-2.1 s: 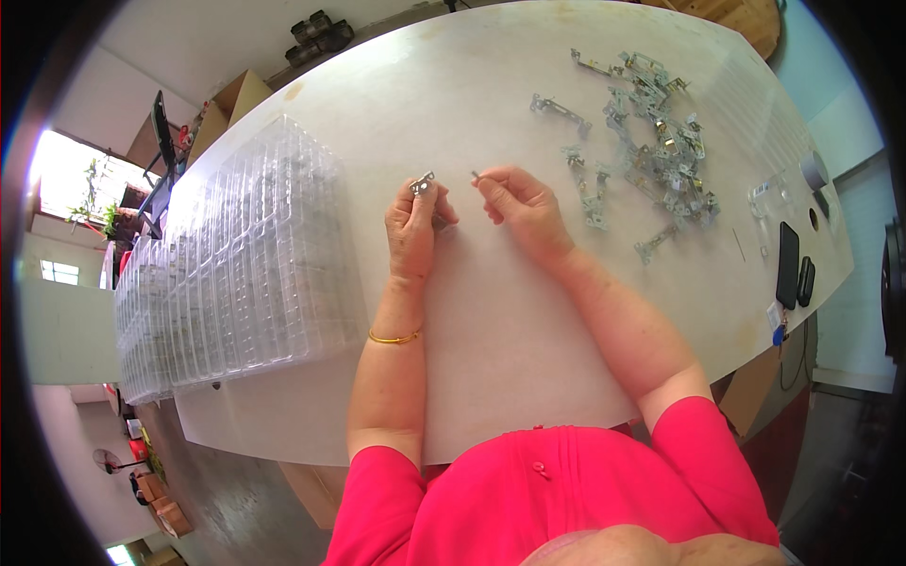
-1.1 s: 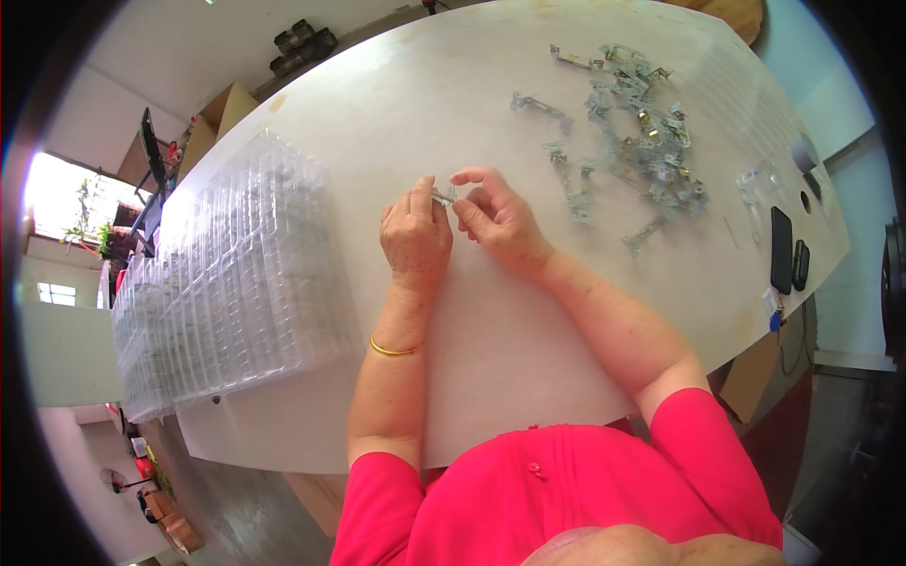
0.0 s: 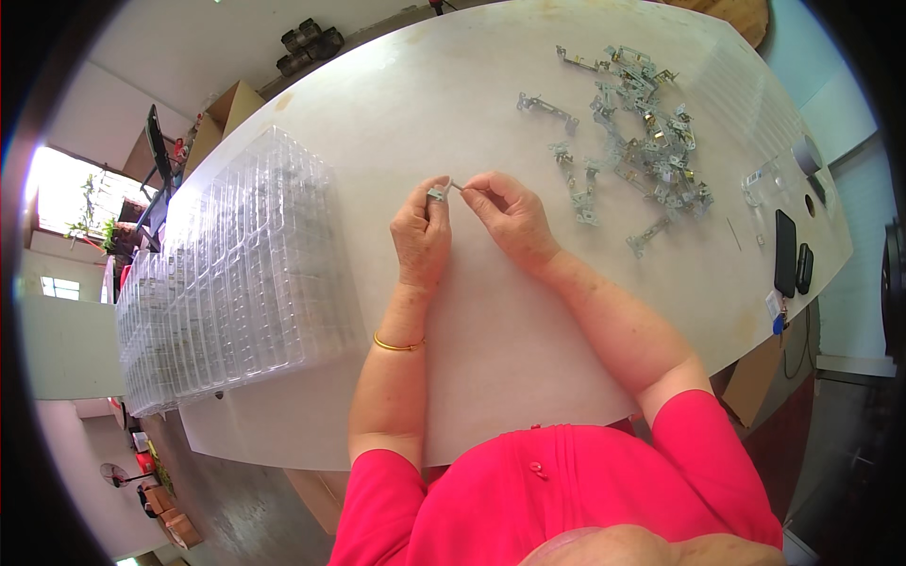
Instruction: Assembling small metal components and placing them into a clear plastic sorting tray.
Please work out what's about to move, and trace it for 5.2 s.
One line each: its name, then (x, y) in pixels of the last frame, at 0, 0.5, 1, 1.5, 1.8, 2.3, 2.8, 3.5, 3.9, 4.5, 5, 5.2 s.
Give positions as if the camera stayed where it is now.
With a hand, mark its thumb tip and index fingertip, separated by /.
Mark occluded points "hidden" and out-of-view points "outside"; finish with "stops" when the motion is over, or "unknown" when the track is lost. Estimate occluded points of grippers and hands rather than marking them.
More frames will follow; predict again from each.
thin metal pin: (457, 185) (460, 183) (461, 190) (461, 185) (484, 163) (493, 152) (467, 181) (477, 178) (478, 175) (479, 175) (473, 173) (470, 172)
bent silver metal bracket: (437, 192) (460, 197) (457, 207) (456, 203) (460, 194) (477, 183) (458, 168) (459, 168) (454, 174) (439, 176) (425, 181) (427, 188)
left hand: (435, 195)/(446, 181) (448, 205)/(449, 182) (458, 210)/(444, 165) (455, 204)/(431, 166) (456, 203)/(443, 168) (461, 203)/(467, 192) (453, 194)/(444, 172) (454, 187)/(445, 187) (451, 186)/(444, 193) (447, 194)/(438, 203) (425, 189)/(417, 199) (434, 193)/(421, 198)
right hand: (467, 195)/(468, 193) (477, 194)/(469, 184) (474, 194)/(464, 191) (470, 190)/(464, 191) (487, 173)/(482, 172) (498, 160)/(494, 156) (477, 188)/(475, 180) (490, 186)/(492, 184) (489, 184)/(488, 186) (488, 181)/(489, 185) (485, 179)/(485, 182) (482, 179)/(482, 183)

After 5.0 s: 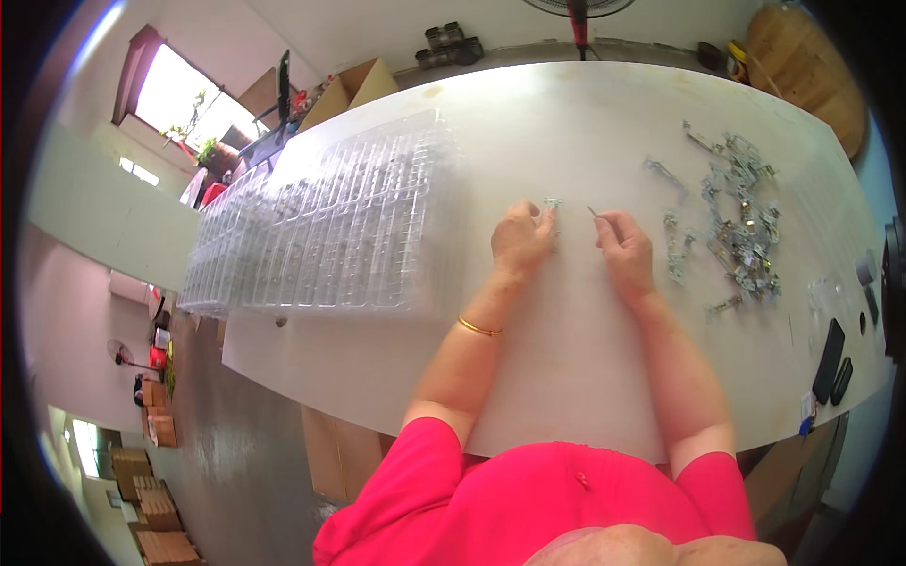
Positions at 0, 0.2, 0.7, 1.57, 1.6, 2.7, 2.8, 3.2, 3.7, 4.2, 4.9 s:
thin metal pin: (592, 212) (590, 210) (601, 206) (603, 211) (604, 212) hidden hidden hidden hidden (520, 300) (627, 197)
bent silver metal bracket: (548, 207) (548, 213) (424, 174) (312, 182) (313, 181) hidden hidden hidden hidden hidden hidden
bent silver metal bracket: (670, 242) (670, 242) (670, 242) (670, 242) (670, 242) (670, 242) (670, 242) (670, 234) (669, 228) (586, 212) (588, 220)
left hand: (546, 212)/(536, 219) (553, 219)/(540, 220) (413, 197)/(413, 187) (305, 189)/(300, 189) (306, 190)/(301, 190) (666, 266)/(653, 246) (667, 277)/(661, 250) (654, 258)/(658, 250) (650, 241)/(650, 238) (559, 205)/(561, 210) (586, 220)/(582, 214)
right hand: (601, 221)/(599, 224) (598, 220)/(597, 223) (607, 215)/(604, 220) (609, 220)/(607, 224) (609, 220)/(607, 224) (529, 285)/(530, 278) (530, 294)/(537, 290) (523, 287)/(533, 283) (529, 282)/(534, 282) (536, 294)/(538, 299) (630, 209)/(622, 211)

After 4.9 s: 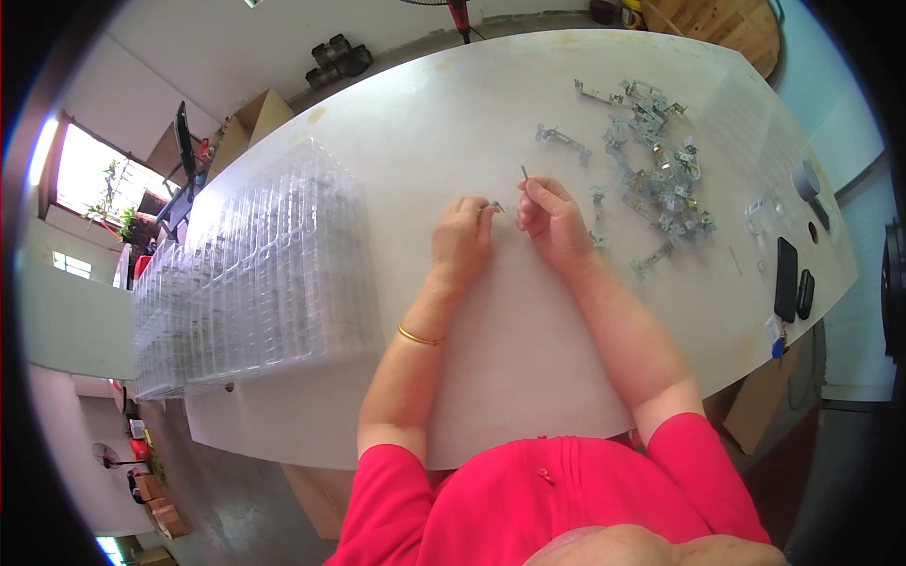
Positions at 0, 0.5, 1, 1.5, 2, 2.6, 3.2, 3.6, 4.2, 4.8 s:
thin metal pin: (525, 173) (497, 196) (497, 200) (494, 200) (497, 196) (495, 199) (491, 197) (520, 182) (520, 180) (507, 186)
bent silver metal bracket: (490, 207) (479, 197) (480, 201) (484, 212) (470, 196) (477, 200) (491, 211) (499, 215) (484, 201) (472, 215)
left hand: (489, 206)/(484, 201) (468, 199)/(474, 205) (470, 205)/(472, 206) (484, 213)/(484, 208) (460, 199)/(465, 201) (464, 203)/(468, 201) (480, 213)/(482, 210) (488, 217)/(490, 217) (454, 197)/(475, 190) (462, 200)/(477, 197)
right hand: (530, 185)/(522, 188) (506, 202)/(502, 209) (505, 205)/(502, 199) (503, 207)/(504, 206) (504, 204)/(505, 208) (503, 207)/(504, 209) (511, 202)/(497, 204) (523, 187)/(516, 191) (523, 188)/(516, 189) (512, 193)/(506, 193)

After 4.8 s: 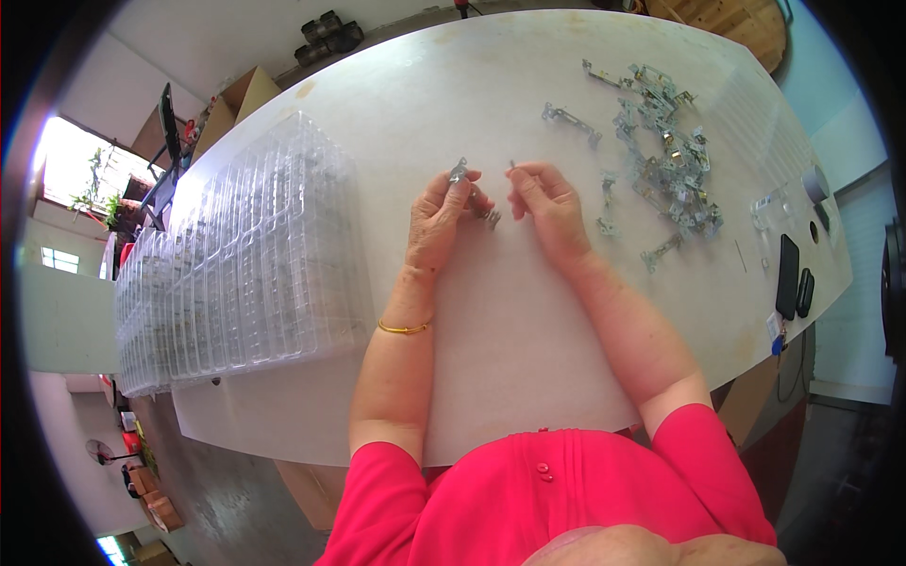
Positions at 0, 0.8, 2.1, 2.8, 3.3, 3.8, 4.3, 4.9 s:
thin metal pin: (512, 166) (492, 184) (490, 180) (482, 183) (504, 170) (506, 170) (513, 158) (492, 188)
bent silver metal bracket: (474, 195) (471, 187) (469, 191) (488, 195) (504, 206) (491, 204) (495, 176) (486, 171)
left hand: (463, 179)/(478, 176) (473, 188)/(475, 184) (466, 183)/(472, 181) (487, 199)/(477, 191) (505, 212)/(491, 199) (495, 205)/(487, 184) (499, 203)/(499, 176) (497, 203)/(483, 164)
right hand: (517, 173)/(511, 173) (497, 190)/(496, 192) (499, 190)/(496, 190) (512, 189)/(495, 189) (506, 181)/(503, 182) (513, 175)/(507, 177) (521, 170)/(519, 165) (504, 194)/(501, 186)

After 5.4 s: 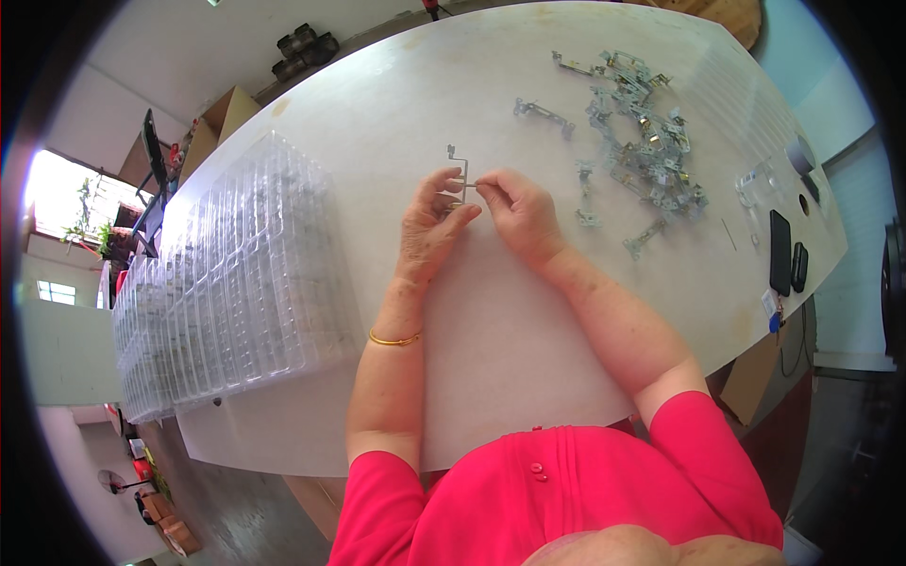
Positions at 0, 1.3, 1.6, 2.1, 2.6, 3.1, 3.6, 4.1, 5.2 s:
thin metal pin: (470, 185) (494, 158) (510, 144) (505, 144) (501, 149) (500, 150) (490, 170) hidden (464, 187)
bent silver metal bracket: (463, 175) (477, 191) (469, 178) (369, 187) (188, 338) (200, 321) hidden hidden hidden
bent silver metal bracket: (545, 113) (545, 113) (545, 113) (545, 113) (545, 113) (545, 113) (545, 113) (545, 113) (403, 148)
left hand: (473, 208)/(457, 169) (478, 203)/(468, 194) (466, 192)/(458, 186) (368, 217)/(355, 205) (181, 332)/(183, 333) (203, 327)/(202, 333) (238, 283)/(228, 281) (529, 134)/(531, 117) (409, 152)/(408, 155)
right hand: (482, 192)/(482, 190) (500, 164)/(496, 163) (515, 155)/(510, 152) (513, 154)/(505, 153) (508, 158)/(502, 158) (508, 158)/(502, 158) (496, 175)/(492, 174) (459, 215)/(451, 207) (477, 189)/(476, 190)

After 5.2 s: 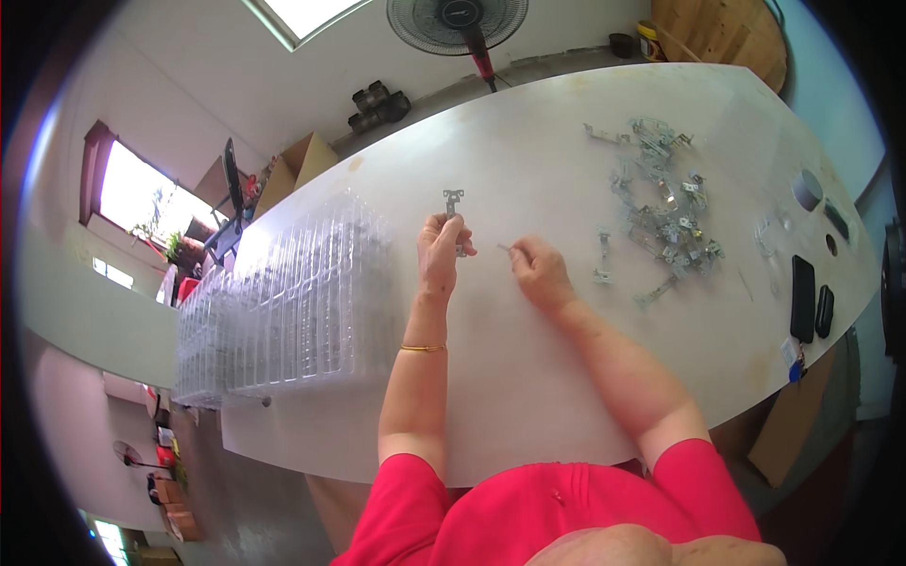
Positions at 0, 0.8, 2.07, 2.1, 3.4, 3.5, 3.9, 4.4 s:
thin metal pin: (504, 248) (486, 217) (490, 221) (489, 221) (490, 220) (486, 219) (488, 222) (501, 213)
bent silver metal bracket: (453, 212) (471, 232) (484, 233) (484, 234) (470, 226) (473, 229) (480, 235) (494, 244)
left hand: (459, 216)/(458, 219) (480, 240)/(471, 229) (485, 246)/(480, 225) (487, 247)/(482, 225) (477, 239)/(468, 224) (481, 242)/(474, 224) (488, 247)/(477, 235) (499, 256)/(497, 242)
right hand: (515, 250)/(515, 251) (495, 219)/(495, 218) (498, 224)/(497, 221) (499, 223)/(498, 219) (499, 223)/(498, 220) (497, 224)/(494, 221) (509, 221)/(496, 226) (505, 215)/(502, 225)

